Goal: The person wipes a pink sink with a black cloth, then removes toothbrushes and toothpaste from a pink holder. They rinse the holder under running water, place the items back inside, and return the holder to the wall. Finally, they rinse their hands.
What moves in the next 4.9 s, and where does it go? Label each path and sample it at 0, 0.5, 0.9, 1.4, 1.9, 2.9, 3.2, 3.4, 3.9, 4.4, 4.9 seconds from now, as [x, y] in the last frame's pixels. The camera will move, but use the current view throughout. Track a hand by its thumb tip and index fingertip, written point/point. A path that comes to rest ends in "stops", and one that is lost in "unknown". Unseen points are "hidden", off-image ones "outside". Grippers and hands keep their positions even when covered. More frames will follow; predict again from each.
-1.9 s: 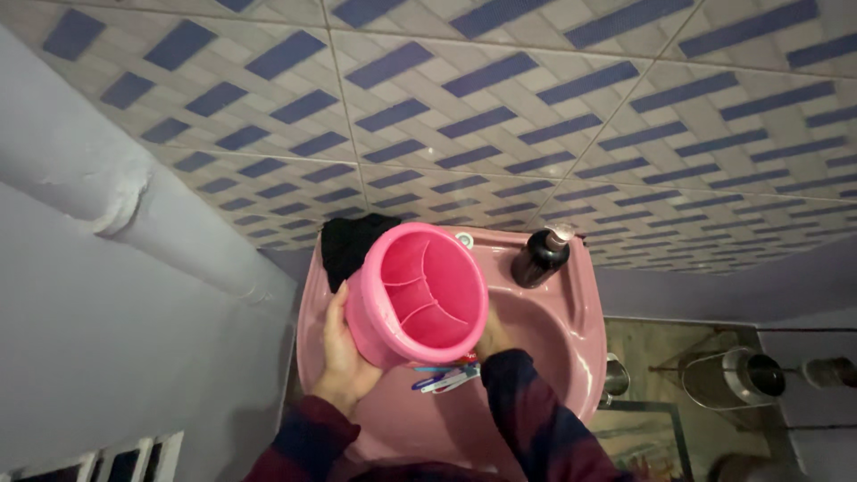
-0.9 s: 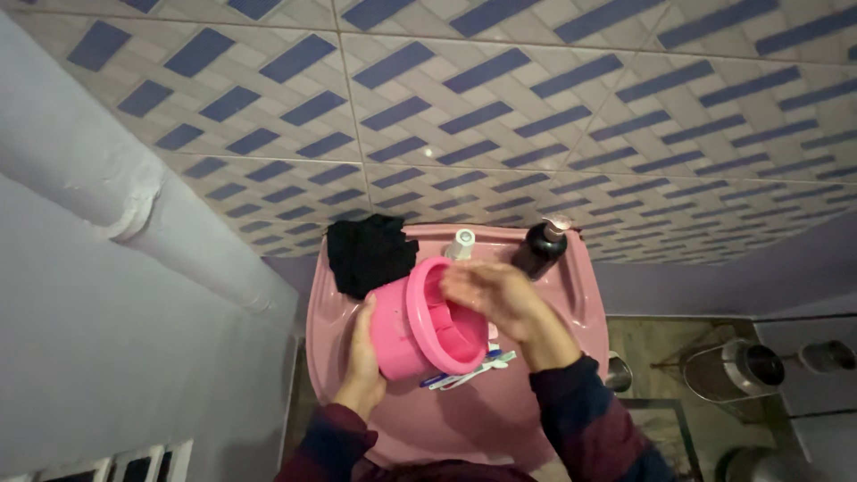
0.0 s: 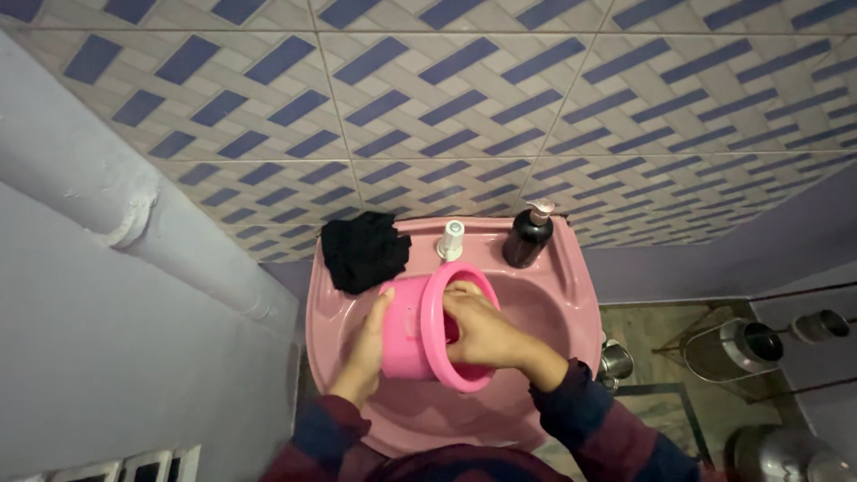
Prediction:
pink plastic toothbrush holder: [434, 328] [437, 323] [433, 321] [434, 314] [412, 318] [395, 328] [411, 330] [410, 317] [417, 307] [428, 313] [422, 317]
left hand: [385, 294]/[404, 289] [382, 288]/[406, 286] [389, 284]/[414, 286] [396, 281]/[403, 282] [420, 318]/[379, 267] [352, 298]/[368, 299] [369, 291]/[393, 299] [369, 276]/[391, 282] [381, 263]/[398, 268] [381, 267]/[399, 268] [381, 270]/[404, 273]
right hand: [436, 351]/[425, 313] [448, 344]/[443, 302] [420, 397]/[414, 331] [432, 367]/[437, 324] [470, 275]/[452, 278] [427, 330]/[415, 327] [466, 385]/[444, 338] [455, 344]/[433, 313] [460, 366]/[444, 332] [463, 368]/[449, 330] [470, 354]/[460, 337]

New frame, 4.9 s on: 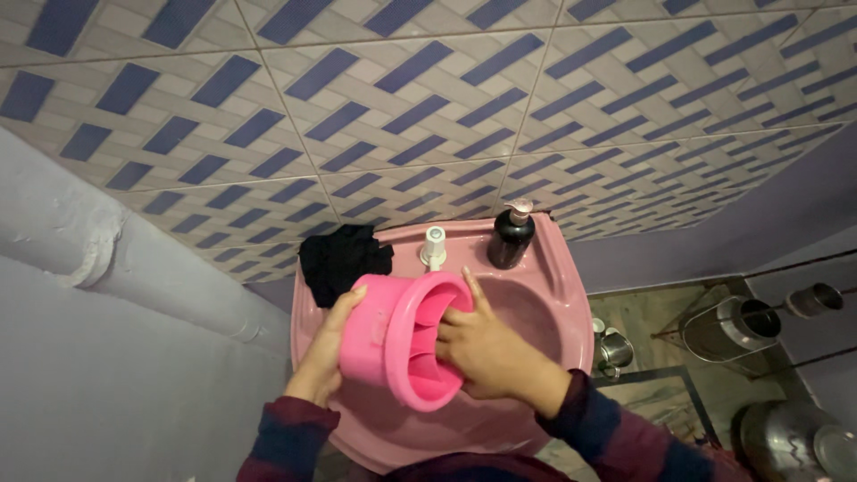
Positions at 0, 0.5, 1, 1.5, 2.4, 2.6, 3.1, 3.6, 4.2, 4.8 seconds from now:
pink plastic toothbrush holder: [406, 336] [382, 294] [415, 310] [425, 314] [412, 281] [416, 310] [386, 339] [378, 337] [388, 348] [411, 341]
left hand: [359, 291]/[386, 291] [311, 278]/[340, 265] [352, 285]/[374, 274] [361, 282]/[375, 270] [432, 283]/[373, 228] [341, 275]/[353, 263] [317, 311]/[345, 315] [333, 316]/[350, 330] [355, 322]/[365, 331] [385, 310]/[388, 330]
right hand: [455, 373]/[444, 355] [459, 370]/[434, 342] [418, 393]/[411, 362] [416, 394]/[431, 375] [451, 294]/[433, 273] [451, 298]/[429, 286] [457, 285]/[443, 290] [456, 286]/[447, 284] [436, 290]/[423, 294] [415, 293]/[411, 297]

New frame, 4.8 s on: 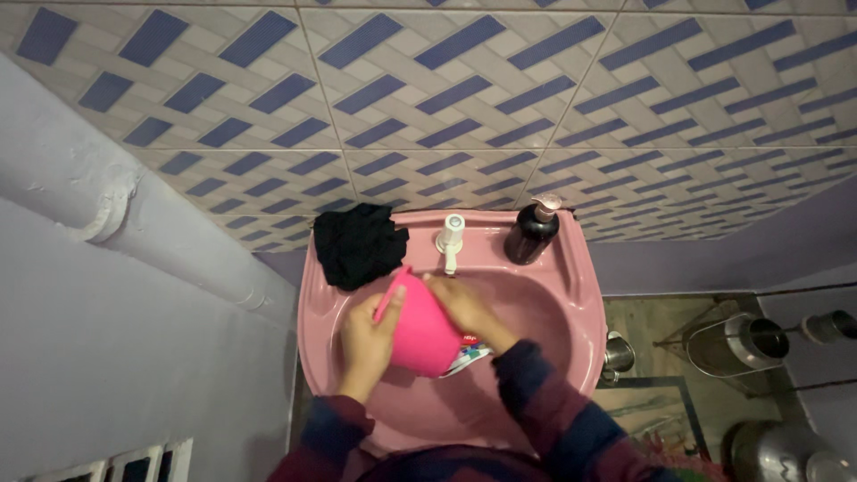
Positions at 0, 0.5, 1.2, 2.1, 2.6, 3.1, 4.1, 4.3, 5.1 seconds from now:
pink plastic toothbrush holder: [420, 328] [397, 315] [397, 330] [439, 319] [411, 322] [409, 328] [392, 322] stops
left hand: [397, 295]/[397, 315] [357, 292]/[368, 302] [368, 302]/[374, 318] [416, 321]/[427, 315] [416, 362]/[417, 361] [412, 367]/[414, 364] [394, 370]/[399, 357] [398, 372]/[402, 356] [396, 360]/[406, 345]
right hand: [427, 280]/[421, 283] [461, 268]/[446, 272] [469, 278]/[462, 276] [435, 254]/[434, 263] [481, 234]/[467, 244] [459, 271]/[449, 269] [464, 267]/[460, 267] [419, 272]/[420, 287] [445, 234]/[431, 224]

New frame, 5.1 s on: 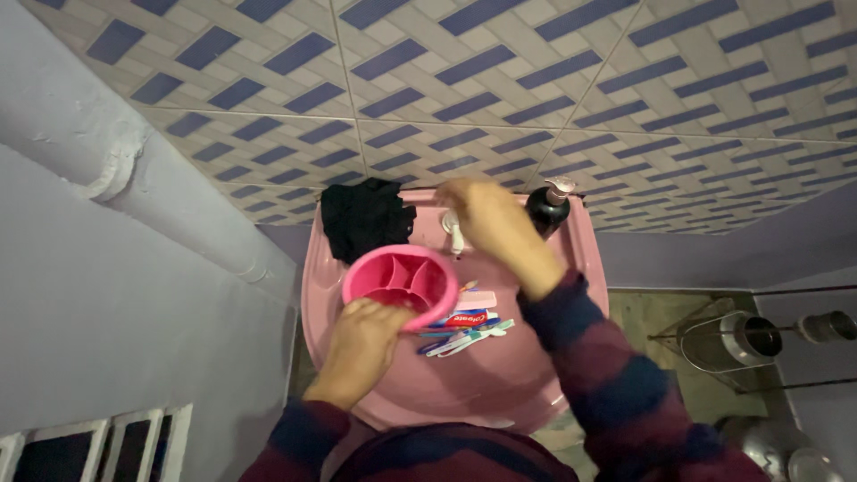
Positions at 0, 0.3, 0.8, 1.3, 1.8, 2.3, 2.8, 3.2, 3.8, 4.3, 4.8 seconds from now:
pink plastic toothbrush holder: [400, 287] [417, 281] [411, 235] [401, 289] [408, 285] [415, 259] [460, 285] [464, 268] [482, 304] [476, 243] [506, 248]
white plastic tap: [454, 229] [458, 219] [450, 219] [443, 219] [437, 211] [454, 210] [497, 208] stops
left hand: [398, 328]/[408, 314] [370, 278]/[385, 275] [328, 233]/[352, 216] [347, 272]/[358, 261] [356, 276]/[367, 269] [343, 252]/[356, 242] [416, 264]/[420, 274] [410, 242]/[419, 261] [461, 254]/[448, 255] [422, 255]/[421, 246] [477, 298]/[454, 288]
right hand: [454, 205]/[440, 194] [464, 220]/[446, 203] [442, 209]/[448, 198] [443, 198]/[458, 194] [445, 195]/[461, 193] [512, 208]/[499, 201] [442, 351]/[419, 317] [431, 313]/[435, 262] [479, 239]/[472, 240] [537, 208]/[505, 199] [543, 229]/[512, 212]

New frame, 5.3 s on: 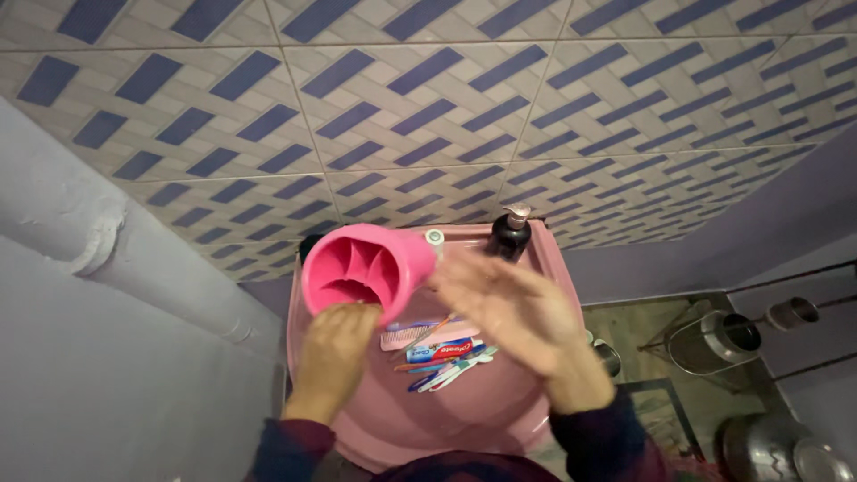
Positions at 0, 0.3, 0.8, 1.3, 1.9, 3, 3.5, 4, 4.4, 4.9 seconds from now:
pink plastic toothbrush holder: [368, 273] [380, 273] [416, 292] [402, 295] [409, 293] [420, 275] [427, 285] [414, 255] [482, 313] [434, 274]
left hand: [367, 330]/[376, 304] [344, 303]/[347, 283] [373, 277]/[376, 286] [350, 278]/[363, 287] [355, 285]/[368, 295] [419, 331]/[411, 309] [405, 350]/[414, 327] [416, 330]/[412, 324] [455, 378]/[456, 369] [422, 340]/[425, 328]
right hand: [504, 256]/[457, 258] [480, 286]/[461, 277] [396, 349]/[390, 288] [476, 254]/[476, 229] [453, 246]/[453, 220] [449, 276]/[417, 272] [493, 239]/[457, 243] [422, 292]/[418, 226] [382, 333]/[379, 323] [511, 240]/[464, 228]

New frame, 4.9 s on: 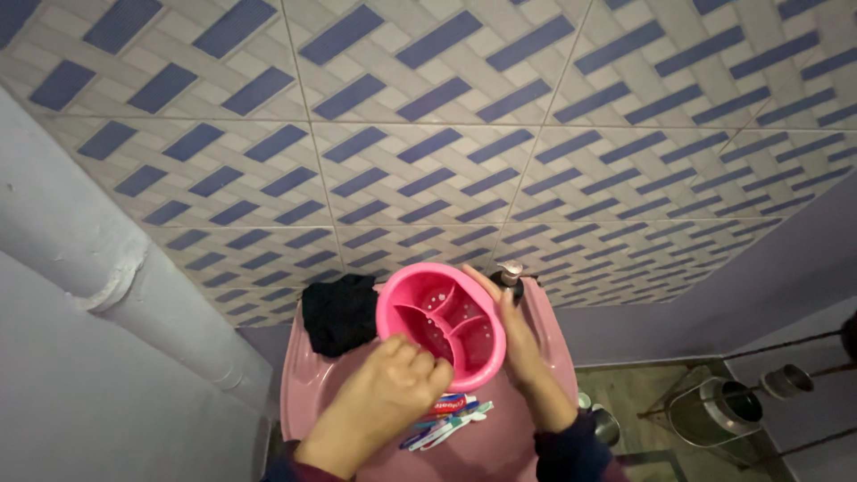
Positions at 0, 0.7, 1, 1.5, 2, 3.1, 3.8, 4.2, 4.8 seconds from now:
pink plastic toothbrush holder: [442, 323] [452, 319] [483, 278] [485, 245] [663, 104] outside outside outside outside
left hand: [429, 385]/[432, 373] [424, 315]/[427, 290] [378, 269]/[374, 238] [436, 251]/[418, 199] [549, 95]/[583, 33] outside outside outside outside
right hand: [514, 293]/[470, 281] [474, 340]/[504, 253] [503, 285]/[518, 227] [499, 254]/[538, 190] [650, 196]/[769, 83] outside outside outside outside

